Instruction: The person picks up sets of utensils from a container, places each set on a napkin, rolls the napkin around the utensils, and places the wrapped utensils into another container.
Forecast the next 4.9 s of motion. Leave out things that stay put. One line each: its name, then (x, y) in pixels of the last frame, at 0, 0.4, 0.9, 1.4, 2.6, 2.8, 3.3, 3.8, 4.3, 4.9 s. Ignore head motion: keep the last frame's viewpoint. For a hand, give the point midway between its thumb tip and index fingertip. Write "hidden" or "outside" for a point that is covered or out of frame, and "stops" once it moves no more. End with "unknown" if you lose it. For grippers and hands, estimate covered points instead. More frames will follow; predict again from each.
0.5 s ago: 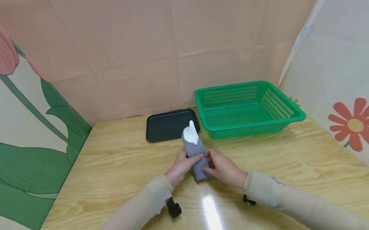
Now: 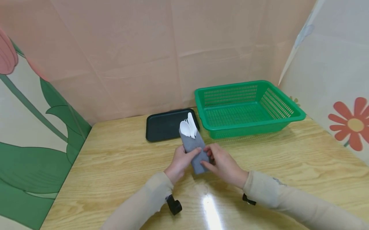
gray napkin bundle with white utensils: (194, 145) (192, 142) (193, 141) (193, 141) (198, 139) (198, 135) (199, 136) (197, 134) (192, 132) (193, 131)
right hand: (210, 158) (211, 154) (212, 152) (211, 153) (213, 151) (214, 148) (215, 151) (215, 150) (215, 157) (215, 152)

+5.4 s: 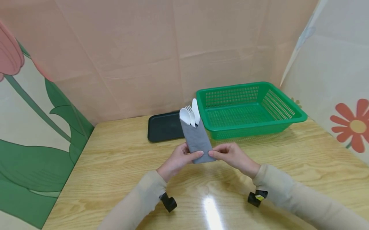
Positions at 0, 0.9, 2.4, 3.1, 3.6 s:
gray napkin bundle with white utensils: (196, 133) (199, 136) (206, 138) (212, 133) hidden
left hand: (208, 148) (210, 150) (214, 148) (219, 141) unknown
right hand: (216, 153) (215, 148) (217, 144) (222, 139) unknown

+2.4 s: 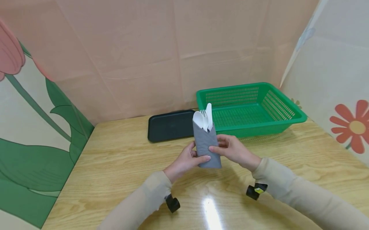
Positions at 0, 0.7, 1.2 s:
gray napkin bundle with white utensils: (206, 138) (212, 133) hidden
left hand: (214, 148) (219, 142) unknown
right hand: (217, 144) (222, 139) unknown

